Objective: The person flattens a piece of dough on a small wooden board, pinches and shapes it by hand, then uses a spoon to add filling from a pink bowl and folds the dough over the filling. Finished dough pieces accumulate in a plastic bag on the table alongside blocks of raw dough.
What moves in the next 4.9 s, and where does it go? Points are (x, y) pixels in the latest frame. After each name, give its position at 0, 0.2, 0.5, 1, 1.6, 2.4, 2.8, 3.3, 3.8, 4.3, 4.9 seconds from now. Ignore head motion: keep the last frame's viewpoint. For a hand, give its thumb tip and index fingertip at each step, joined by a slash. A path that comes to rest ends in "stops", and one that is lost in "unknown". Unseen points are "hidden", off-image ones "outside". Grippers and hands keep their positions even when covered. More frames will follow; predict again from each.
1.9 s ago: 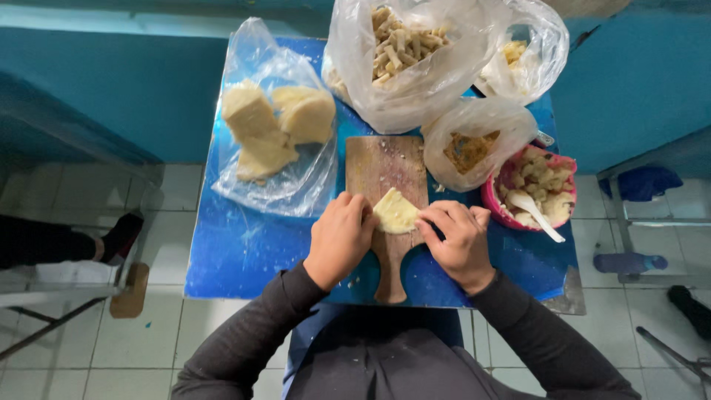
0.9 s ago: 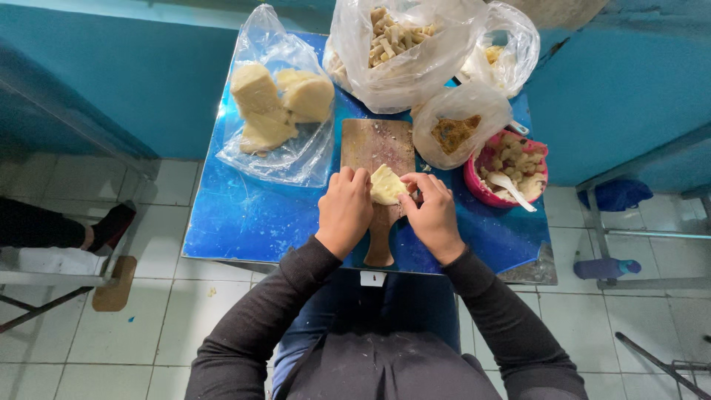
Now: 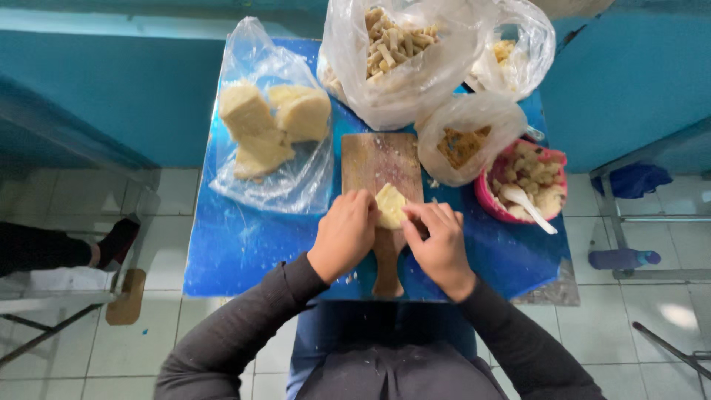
thin pale dough wrapper: (389, 207) (389, 195) (387, 197) (391, 190) (390, 204) (393, 184) (392, 185) (388, 181) stops
left hand: (375, 214)/(370, 209) (371, 202)/(371, 186) (372, 206)/(370, 192) (380, 189)/(383, 172) (379, 207)/(385, 186) (390, 211)/(386, 200) (387, 200)/(385, 195) (384, 202)/(384, 196) (377, 194)/(384, 189) (375, 191)/(381, 183) (378, 185)/(379, 179)
right hand: (404, 223)/(405, 210) (401, 214)/(403, 195) (398, 220)/(402, 197) (409, 202)/(406, 188) (402, 212)/(395, 191) (404, 207)/(403, 200) (401, 198)/(405, 197) (397, 200)/(396, 190) (400, 193)/(397, 187) (397, 185)/(398, 181) (394, 182)/(393, 178)

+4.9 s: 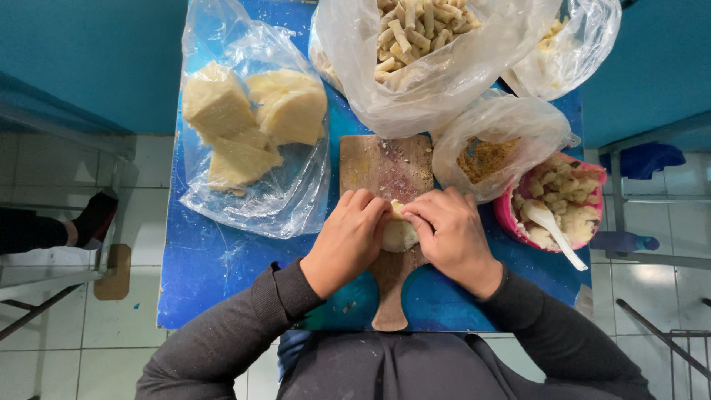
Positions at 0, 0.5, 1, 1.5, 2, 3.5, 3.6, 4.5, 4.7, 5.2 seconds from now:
thin pale dough wrapper: (397, 210) (397, 209) (397, 206) (394, 202) (403, 208) (413, 209) (410, 185) hidden hidden hidden
left hand: (385, 218)/(386, 212) (384, 216)/(388, 207) (383, 214)/(388, 205) (386, 221)/(393, 184) (390, 215)/(396, 193) (397, 214)/(404, 197) (391, 191)/(401, 167) (385, 57)/(383, 9) (394, 78)/(405, 14) (450, 29)/outside
right hand: (405, 217)/(404, 211) (405, 212)/(408, 209) (407, 212)/(400, 203) (408, 211)/(397, 195) (417, 205)/(415, 196) (410, 224)/(433, 193) (411, 230)/(444, 190) (409, 247)/(417, 217) (424, 234)/(427, 211) (438, 215)/(433, 188)

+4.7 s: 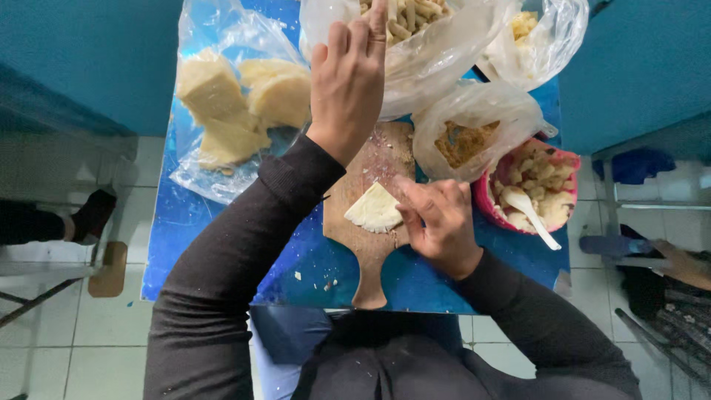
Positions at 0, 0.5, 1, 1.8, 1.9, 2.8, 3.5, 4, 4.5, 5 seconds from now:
left hand: (371, 57)/outside outside (346, 241)/(344, 213) (356, 232)/(338, 189) (368, 238)/(346, 186) (389, 257)/(354, 191) (389, 254)/(365, 192) (380, 244)/(357, 192) stops
right hand: (398, 204)/(399, 179) (412, 185)/(405, 157) (412, 201)/(427, 169) (474, 201)/(517, 160) (481, 207)/(521, 165) (485, 212)/(506, 207) (491, 209)/(507, 196) (413, 205)/(377, 168) (409, 202)/(377, 165) (414, 201)/(382, 164)

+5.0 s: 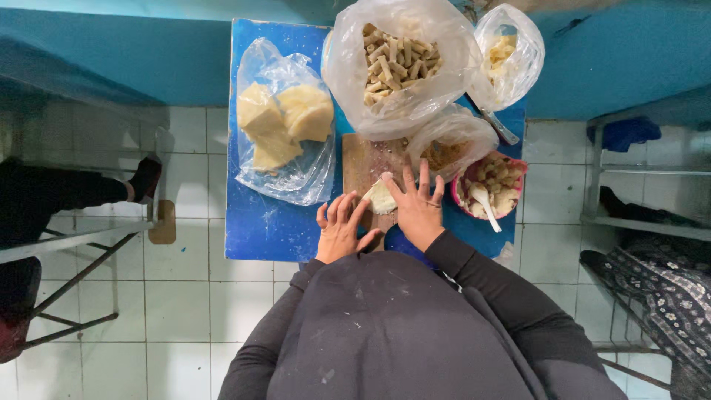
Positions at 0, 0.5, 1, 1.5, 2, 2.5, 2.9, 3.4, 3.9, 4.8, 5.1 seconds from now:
thin pale dough wrapper: (381, 197) (381, 197) (381, 197) (380, 197) (385, 197) (387, 197) (390, 183) (381, 188) stops
white plastic spoon: (485, 207) (485, 207) (485, 207) (485, 207) (485, 207) (495, 191) (474, 165) (464, 161) (426, 182) (451, 157) (461, 164)
left hand: (378, 230)/(366, 199) (380, 231)/(368, 200) (379, 232)/(367, 202) (363, 211)/(364, 203) (368, 201)/(364, 200) (376, 198)/(376, 184) (377, 188)/(376, 174) (365, 195)/(363, 179) stops
right hand: (403, 202)/(382, 178) (401, 209)/(380, 184) (402, 210)/(381, 188) (400, 214)/(378, 198) (483, 237)/(507, 215) (495, 203)/(497, 191) (485, 175)/(484, 165) (468, 153)/(467, 158) (441, 178)/(435, 177) (467, 160)/(466, 159) (481, 159)/(476, 160)

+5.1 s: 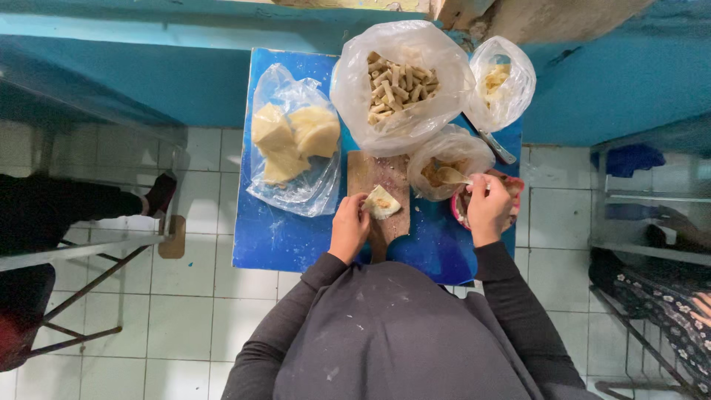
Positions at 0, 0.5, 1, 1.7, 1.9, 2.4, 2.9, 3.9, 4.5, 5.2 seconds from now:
white plastic spoon: (459, 179) (393, 209) (447, 185) (451, 194) stops
left hand: (366, 210)/(365, 196) (366, 210)/(365, 197) (368, 207)/(366, 194) (372, 207)/(373, 188) (372, 207)/(371, 188) (379, 209)/(370, 200) (363, 206)/(361, 203) (372, 207)/(370, 195) (375, 208)/(373, 191) (367, 212)/(377, 203)
right hand: (477, 174)/(472, 175) (401, 219)/(398, 212) (456, 189)/(454, 182) (385, 208)/(389, 202) (387, 207)/(386, 200) (391, 208)/(399, 206) (392, 208)/(398, 208) (389, 207)/(390, 192) (388, 202)/(390, 191) (388, 210)/(382, 203)

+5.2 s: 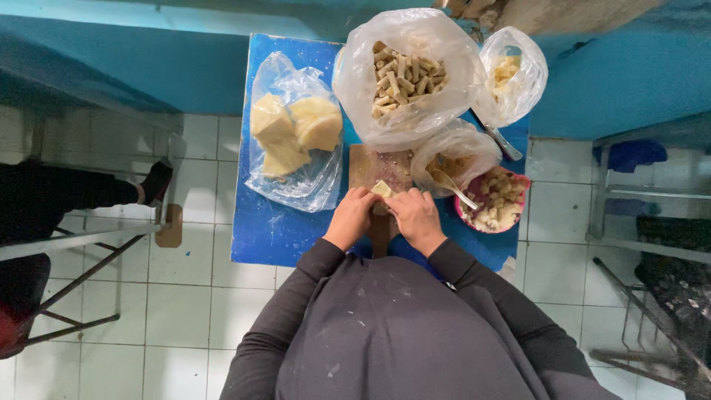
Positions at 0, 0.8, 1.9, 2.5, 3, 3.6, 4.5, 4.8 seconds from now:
left hand: (370, 209)/(380, 200) (379, 196)/(377, 197) (384, 203)/(378, 198) (375, 199)/(378, 195) (375, 193)/(374, 186) (375, 194)/(378, 190) stops
right hand: (392, 208)/(385, 201) (385, 201)/(390, 196) (387, 196)/(389, 195) (390, 203)/(383, 198) (385, 192)/(388, 191) (384, 189)/(385, 189) (383, 190)/(382, 187) (386, 186)/(384, 181)

